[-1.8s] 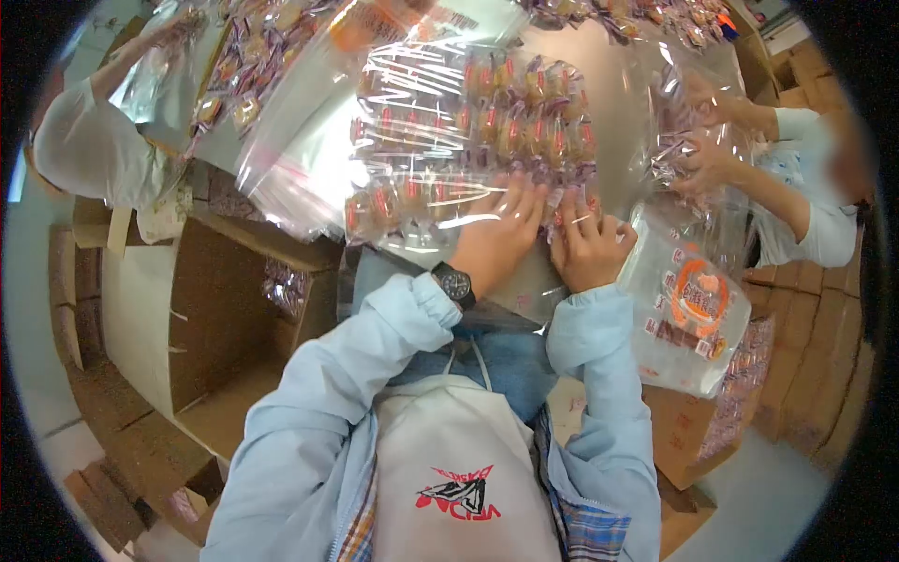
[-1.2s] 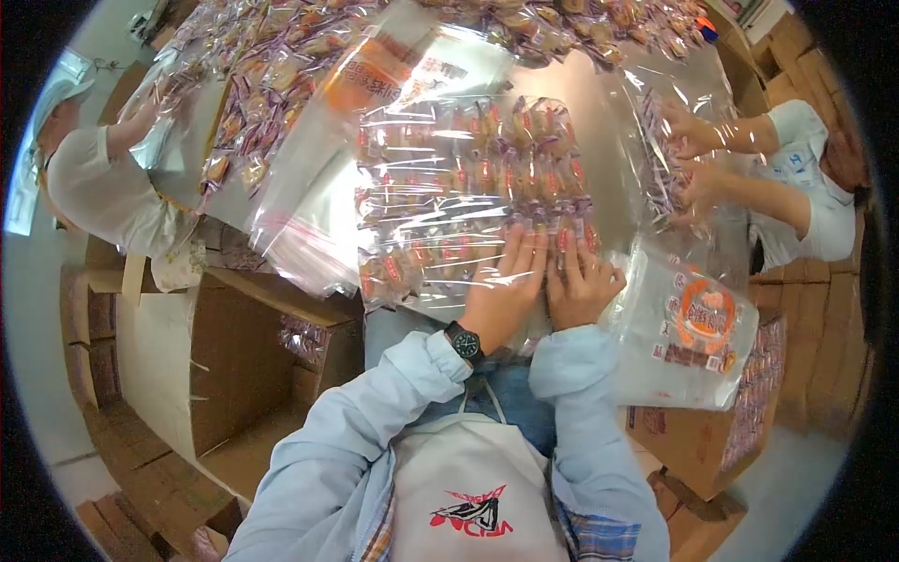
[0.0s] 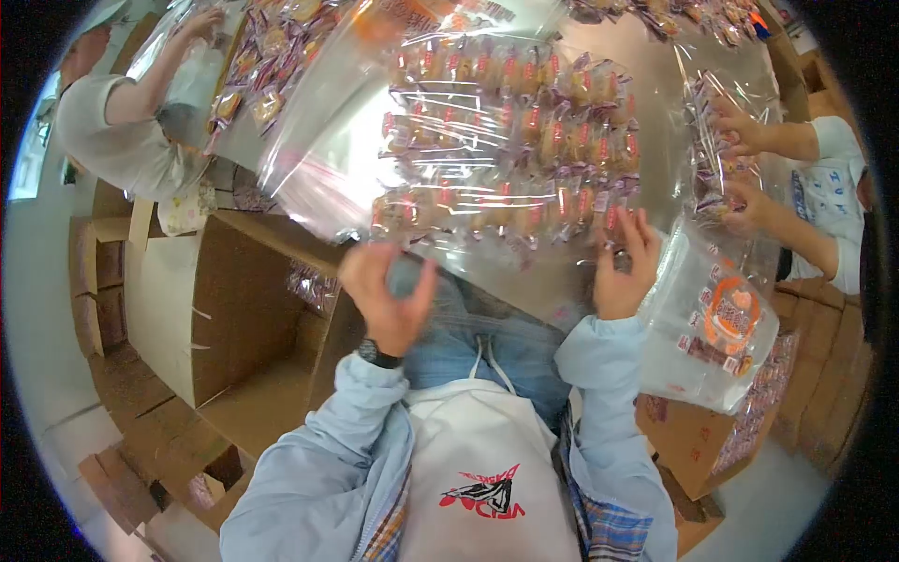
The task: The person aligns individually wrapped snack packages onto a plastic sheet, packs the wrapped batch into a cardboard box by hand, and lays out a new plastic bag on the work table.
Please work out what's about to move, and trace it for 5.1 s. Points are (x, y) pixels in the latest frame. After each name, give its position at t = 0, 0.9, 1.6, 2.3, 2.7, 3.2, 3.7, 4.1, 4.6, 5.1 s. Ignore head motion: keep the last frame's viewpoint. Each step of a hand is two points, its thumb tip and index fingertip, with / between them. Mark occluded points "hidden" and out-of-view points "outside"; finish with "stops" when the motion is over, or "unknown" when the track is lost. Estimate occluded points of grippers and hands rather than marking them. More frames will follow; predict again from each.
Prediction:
left hand: (422, 261)/(392, 240) (396, 277)/(394, 263) (505, 304)/(512, 289) (496, 240)/(502, 206) (492, 229)/(501, 194) (532, 283)/(548, 256) (537, 230)/(543, 206) (525, 228)/(545, 189) (507, 257)/(525, 231) (395, 225)/(381, 188)
right hand: (598, 237)/(623, 208) (427, 244)/(420, 216) (543, 246)/(550, 182) (547, 234)/(561, 185) (580, 223)/(591, 183) (619, 261)/(643, 247) (621, 242)/(636, 224) (618, 238)/(615, 203) (609, 248)/(640, 227) (599, 250)/(645, 218)

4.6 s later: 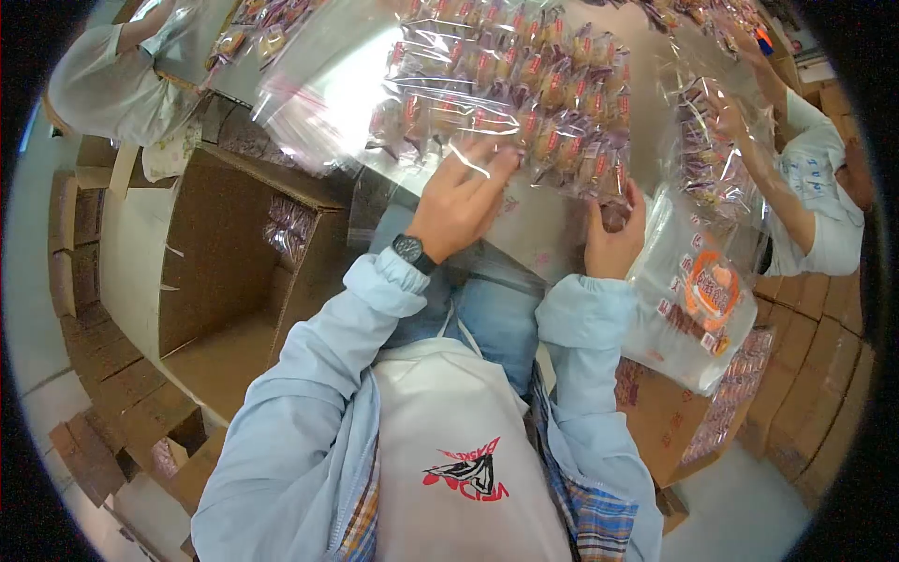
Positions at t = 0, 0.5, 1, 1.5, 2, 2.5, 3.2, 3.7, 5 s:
left hand: (493, 188)/(514, 157) (383, 153)/(374, 116) (379, 152)/(368, 141) (373, 168)/(368, 162) (371, 182)/(370, 181) (440, 270)/(441, 255) (427, 175)/(440, 130) (468, 193)/(467, 156) (595, 202)/(608, 179)
right hand: (594, 197)/(626, 180) (584, 198)/(631, 173) (598, 182)/(622, 168) (446, 219)/(439, 196) (398, 159)/(404, 150) (477, 204)/(462, 169) (463, 158)/(471, 123) (539, 170)/(566, 123) (615, 209)/(621, 190)

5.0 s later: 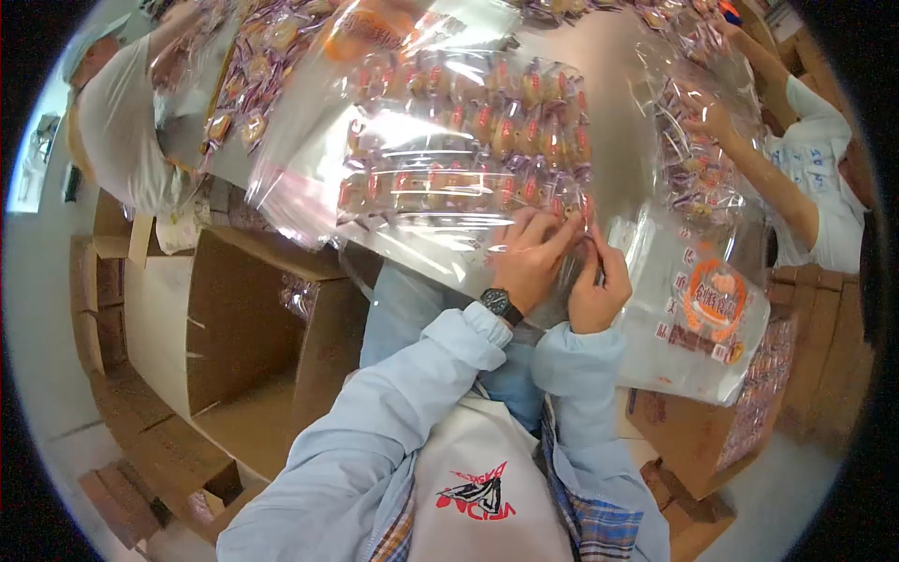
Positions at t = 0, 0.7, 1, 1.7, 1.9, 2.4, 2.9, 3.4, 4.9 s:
clear plastic bag filled with wrapped snacks: (469, 145) (489, 148) (489, 159) (490, 138) (496, 139) (490, 142) (493, 143) (494, 142) (491, 131)
left hand: (569, 244)/(577, 218) (596, 243)/(599, 219) (535, 285)/(541, 266) (483, 225)/(473, 218) (490, 224)/(465, 225) (488, 229)/(463, 227) (483, 232)/(463, 227) (488, 221)/(466, 223) (427, 265)/(423, 238)
right hand: (591, 246)/(593, 226) (599, 284)/(602, 263) (578, 295)/(586, 280) (496, 213)/(513, 215) (503, 210)/(514, 210) (592, 242)/(614, 197) (601, 219)/(600, 178) (581, 231)/(592, 184) (586, 273)/(633, 236)

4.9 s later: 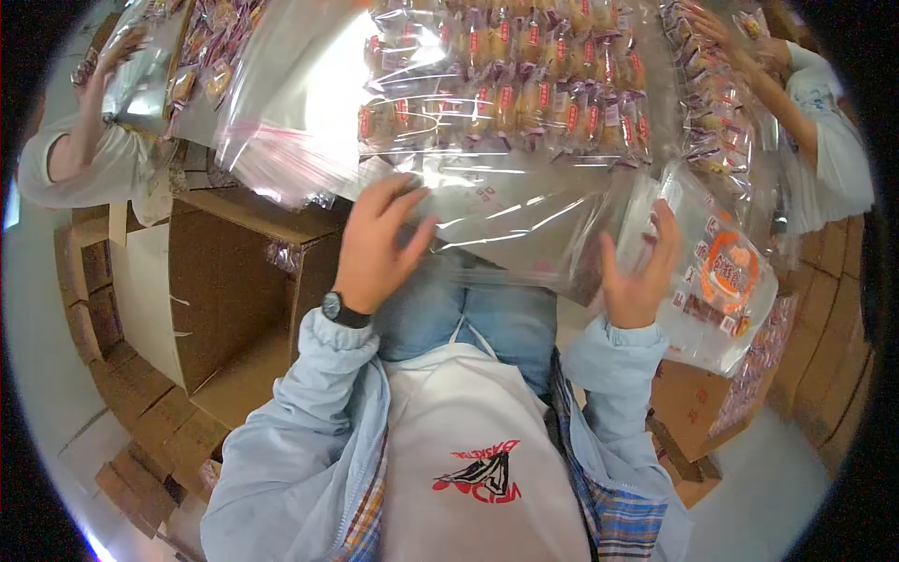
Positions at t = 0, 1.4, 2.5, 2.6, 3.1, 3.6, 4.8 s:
clear plastic bag filled with wrapped snacks: (506, 67) (491, 96) (506, 83) (511, 81) (517, 66) stops
left hand: (429, 223)/(424, 192) (458, 203)/(449, 185) (472, 241)/(479, 183) (472, 245)/(479, 186) (464, 234)/(481, 173) (464, 238)/(482, 174) (457, 232)/(477, 173)
right hand: (608, 235)/(664, 201) (468, 251)/(470, 203) (516, 293)/(520, 271) (517, 297)/(521, 278) (536, 292)/(533, 277) (536, 331)/(533, 326) (591, 385)/(590, 383)

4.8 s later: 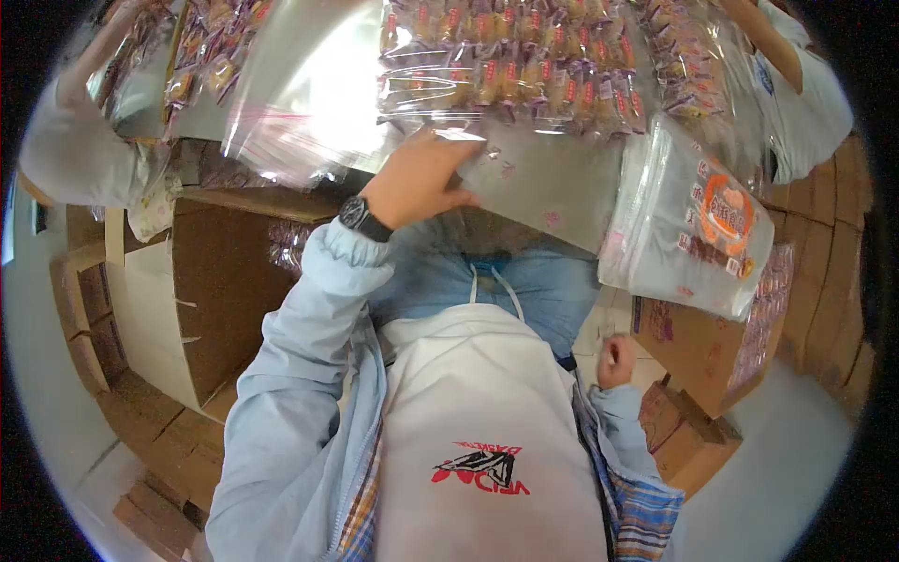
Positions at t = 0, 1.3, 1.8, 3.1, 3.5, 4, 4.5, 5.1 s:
clear plastic bag filled with wrapped snacks: (508, 45) (512, 54) (497, 56) (497, 64) (481, 60) (483, 61) (495, 63) (506, 64)
left hand: (466, 198)/(480, 142) (354, 215)/(356, 207) (331, 232)/(322, 198) (309, 242)/(320, 241) (343, 238)/(355, 224) (364, 244)/(358, 222) (342, 245)/(346, 221) (355, 262)/(350, 248)
right hand: (607, 346)/(606, 344) (594, 314)/(602, 300) (590, 279)/(581, 263) (635, 310)/(628, 290) (540, 264)/(501, 229) (402, 172)/(373, 138) (483, 257)/(436, 246) (626, 287)/(625, 275)

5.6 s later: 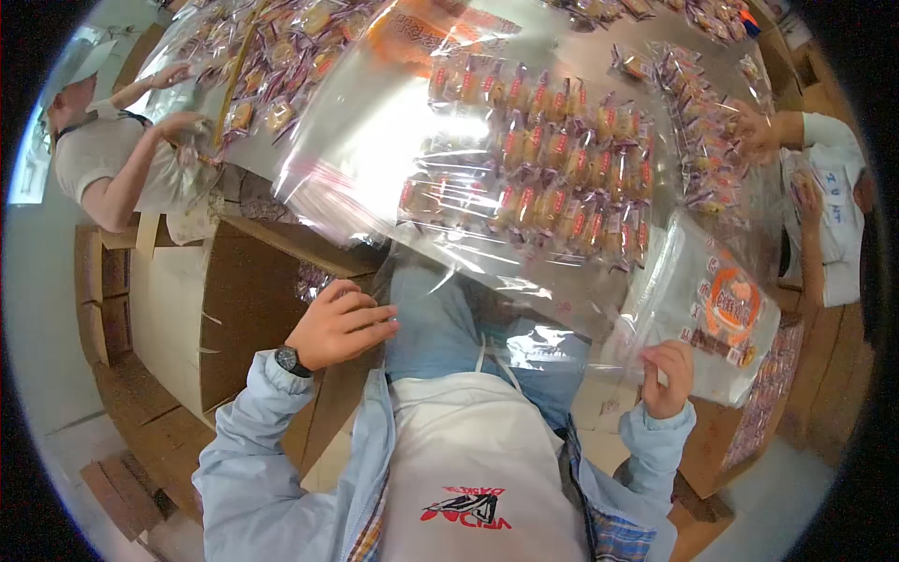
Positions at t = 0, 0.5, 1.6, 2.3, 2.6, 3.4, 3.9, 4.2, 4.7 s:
clear plastic bag filled with wrapped snacks: (534, 160) (524, 151) (526, 184) (529, 178) (531, 185) (533, 191) (525, 181) stops
left hand: (381, 338)/(394, 323) (388, 168)/(389, 163) (408, 158)/(402, 165) (415, 150)/(413, 162) (421, 157)/(411, 157) (476, 157)/(415, 150) (514, 170)/(424, 155) (487, 160)/(412, 148) (484, 183)/(441, 129)
right hand: (638, 364)/(647, 357) (684, 215)/(679, 211) (677, 194)/(671, 199) (654, 185)/(653, 199) (647, 187)/(651, 205) (644, 210)/(642, 204) (583, 181)/(645, 175) (587, 180)/(651, 169) (582, 197)/(633, 156)

